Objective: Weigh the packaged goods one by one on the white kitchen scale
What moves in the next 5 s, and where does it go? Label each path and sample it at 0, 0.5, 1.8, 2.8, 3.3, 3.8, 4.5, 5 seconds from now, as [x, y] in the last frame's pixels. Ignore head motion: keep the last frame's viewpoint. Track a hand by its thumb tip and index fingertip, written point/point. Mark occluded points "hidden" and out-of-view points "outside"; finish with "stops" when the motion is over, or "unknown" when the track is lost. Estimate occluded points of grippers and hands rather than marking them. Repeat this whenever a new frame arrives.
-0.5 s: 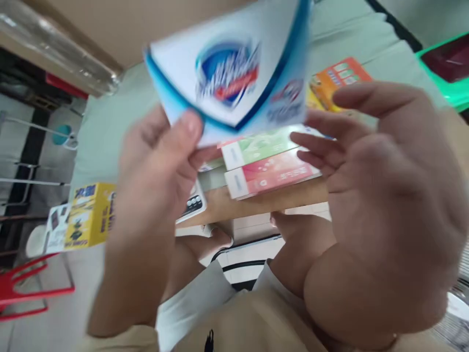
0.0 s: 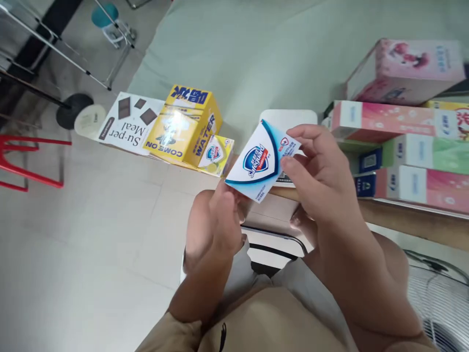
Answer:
white and blue Safeguard soap box: [262, 161] [217, 153] [209, 148] stops
green toothpaste box: [432, 154] [432, 154] [432, 154] outside outside [327, 107] [243, 111] [238, 106]
right hand: [276, 158]/[281, 141] [218, 148]/[220, 132] [250, 180]/[247, 148] outside unknown

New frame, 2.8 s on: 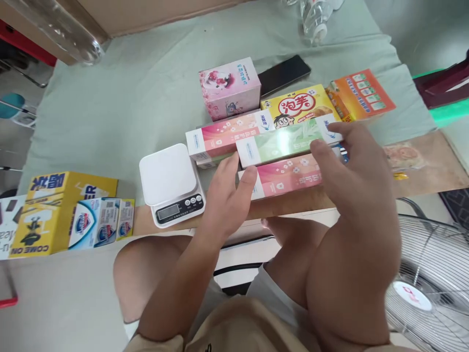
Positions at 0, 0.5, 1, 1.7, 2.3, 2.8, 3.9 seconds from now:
green toothpaste box: [289, 141] [179, 165] [148, 166] [138, 167] [133, 164] stops
pink toothpaste box: [231, 133] [231, 133] [231, 133] [231, 133] [231, 133] [231, 133] [59, 122]
left hand: [256, 163]/[259, 153] [112, 299]/[146, 187] [17, 277]/outside [53, 240]/[46, 256] [49, 237]/[49, 254] [102, 241]/[98, 259] [75, 264]/[10, 249]

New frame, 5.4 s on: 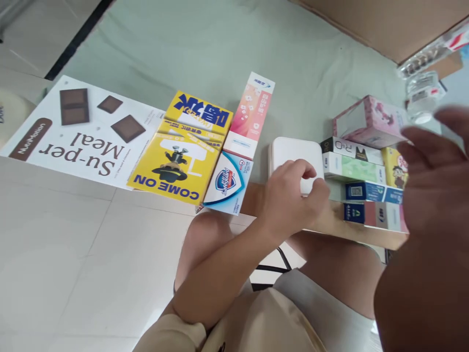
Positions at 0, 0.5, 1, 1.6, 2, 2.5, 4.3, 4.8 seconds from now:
pink toothpaste box: [388, 216] [388, 216] [388, 216] [316, 149] [284, 120] [269, 124] stops
white kitchen scale: [295, 166] [304, 171] [313, 168] [308, 168] stops
left hand: [317, 179]/[312, 181] [304, 166]/[292, 148] [316, 160]/[298, 144] [349, 231]/[347, 246] [307, 181]/[305, 190] [280, 168]/[275, 168] [319, 188]/[313, 201] [386, 224]/[387, 210]

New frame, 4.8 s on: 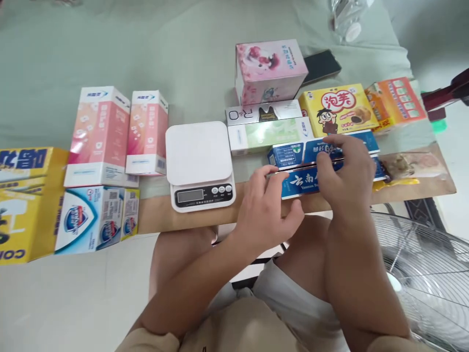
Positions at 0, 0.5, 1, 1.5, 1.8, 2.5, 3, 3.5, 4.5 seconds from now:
pink toothpaste box: [147, 133] [147, 133] [147, 133] [147, 133] [147, 133] [147, 133] [177, 180] [176, 175] [129, 150]
green toothpaste box: [270, 134] [270, 134] [277, 135] [285, 124] [258, 104] [168, 123] [180, 129] [181, 132] [155, 138]
left hand: [295, 200]/[295, 183] [244, 155]/[253, 127] [246, 153]/[258, 138] [253, 140]/[249, 124] [232, 167]/[194, 161] [149, 210]/[145, 232] [179, 221]/[191, 229] [198, 249]/[193, 264] [158, 259]/[151, 273]
right hand: [326, 152]/[323, 142] [295, 149]/[289, 136] [290, 151]/[287, 140] [309, 148]/[314, 124] [253, 162]/[267, 116] [155, 128]/[161, 114] [149, 111]/[155, 107] [155, 115]/[168, 112] [160, 192]/[144, 176]

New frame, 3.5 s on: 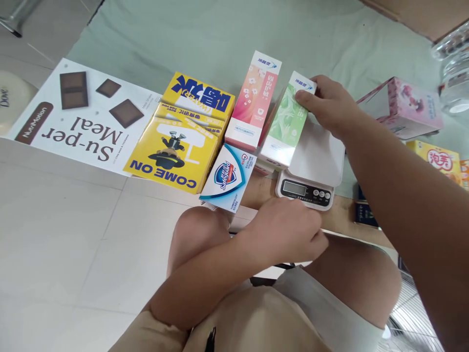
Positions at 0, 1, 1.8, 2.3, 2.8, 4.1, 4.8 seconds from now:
pink toothpaste box: [264, 156] [277, 120] [261, 164] hidden hidden [282, 158] [282, 158]
green toothpaste box: [288, 120] [295, 119] [288, 125] [279, 148] [273, 155] [271, 152] [271, 152]
blue Yunnan Baiyao toothpaste box: [408, 193] [408, 193] hidden hidden hidden [407, 191] [395, 190]
left hand: [312, 233]/[300, 244] [245, 226]/[240, 236] [261, 251]/[257, 257] [264, 245]/[256, 250] [269, 240]/[266, 250] [398, 205]/[392, 188] [393, 198]/[385, 171]
right hand: [292, 97]/[298, 99] [273, 168]/[268, 147] [286, 102]/[288, 99] [277, 125]/[290, 122] [272, 135]/[281, 121] [458, 198]/[441, 194] [428, 197]/[453, 190]

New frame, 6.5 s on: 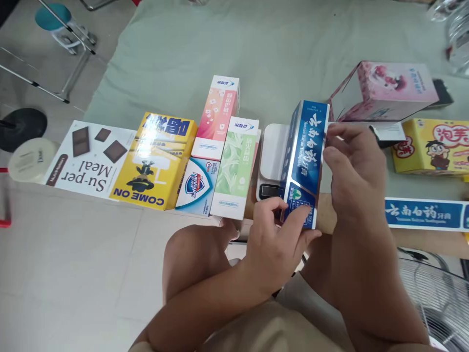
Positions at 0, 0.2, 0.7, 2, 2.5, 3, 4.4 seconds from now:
blue Yunnan Baiyao toothpaste box: [304, 161] [304, 148] [298, 124] [252, 82] [248, 84] [243, 81] [338, 83]
left hand: [321, 228]/[305, 207] [308, 213]/[305, 208] [319, 227]/[306, 189] [242, 176]/[247, 152] [244, 176]/[247, 152] [242, 175]/[245, 149] [385, 255]/[428, 263]
right hand: [321, 151]/[324, 134] [304, 165]/[307, 144] [274, 165]/[286, 137] [246, 91]/[242, 75] [241, 105]/[240, 82] [244, 97]/[246, 83] outside/[448, 187]

